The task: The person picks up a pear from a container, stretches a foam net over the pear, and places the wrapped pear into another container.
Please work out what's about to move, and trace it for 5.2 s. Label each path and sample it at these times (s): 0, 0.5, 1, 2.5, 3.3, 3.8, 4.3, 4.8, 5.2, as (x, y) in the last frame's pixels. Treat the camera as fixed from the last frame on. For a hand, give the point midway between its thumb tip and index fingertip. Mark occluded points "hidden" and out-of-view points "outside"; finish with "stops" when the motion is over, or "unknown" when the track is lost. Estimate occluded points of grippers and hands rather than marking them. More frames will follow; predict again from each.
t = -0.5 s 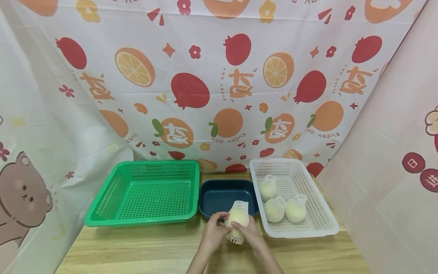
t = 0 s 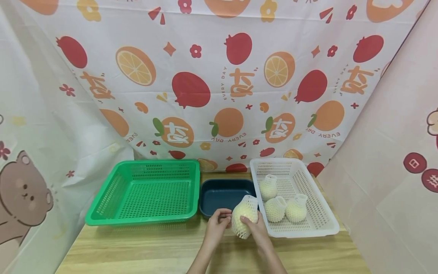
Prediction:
yellow pear in white foam net: (245, 217) (266, 209) (278, 208) (283, 204) (282, 200) (290, 187) (301, 164) (291, 167) (291, 176)
left hand: (220, 216) (236, 224) (253, 227) (260, 224) stops
right hand: (237, 214) (258, 206) (269, 206) (277, 201) (281, 201) (287, 185) (293, 160) (289, 165) (287, 176)

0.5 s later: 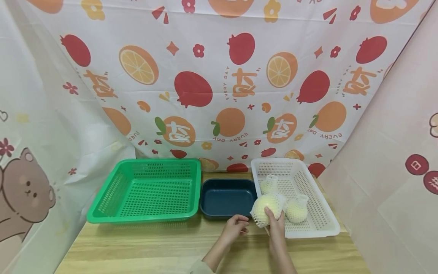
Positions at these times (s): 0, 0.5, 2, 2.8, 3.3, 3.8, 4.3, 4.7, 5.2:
yellow pear in white foam net: (267, 209) (279, 208) (284, 204) (284, 201) (292, 188) (303, 164) (293, 168) (292, 176) (289, 182)
left hand: (237, 224) (254, 227) (261, 224) stops
right hand: (259, 207) (270, 206) (278, 201) (282, 201) (289, 185) (294, 161) (290, 165) (288, 177) (283, 180)

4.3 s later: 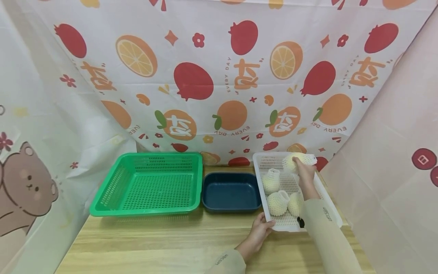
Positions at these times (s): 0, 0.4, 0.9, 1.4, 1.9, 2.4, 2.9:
yellow pear in white foam net: (296, 163) (295, 171) (291, 177) (289, 181) (288, 182) stops
right hand: (293, 160) (290, 171) (286, 175) (281, 182) stops

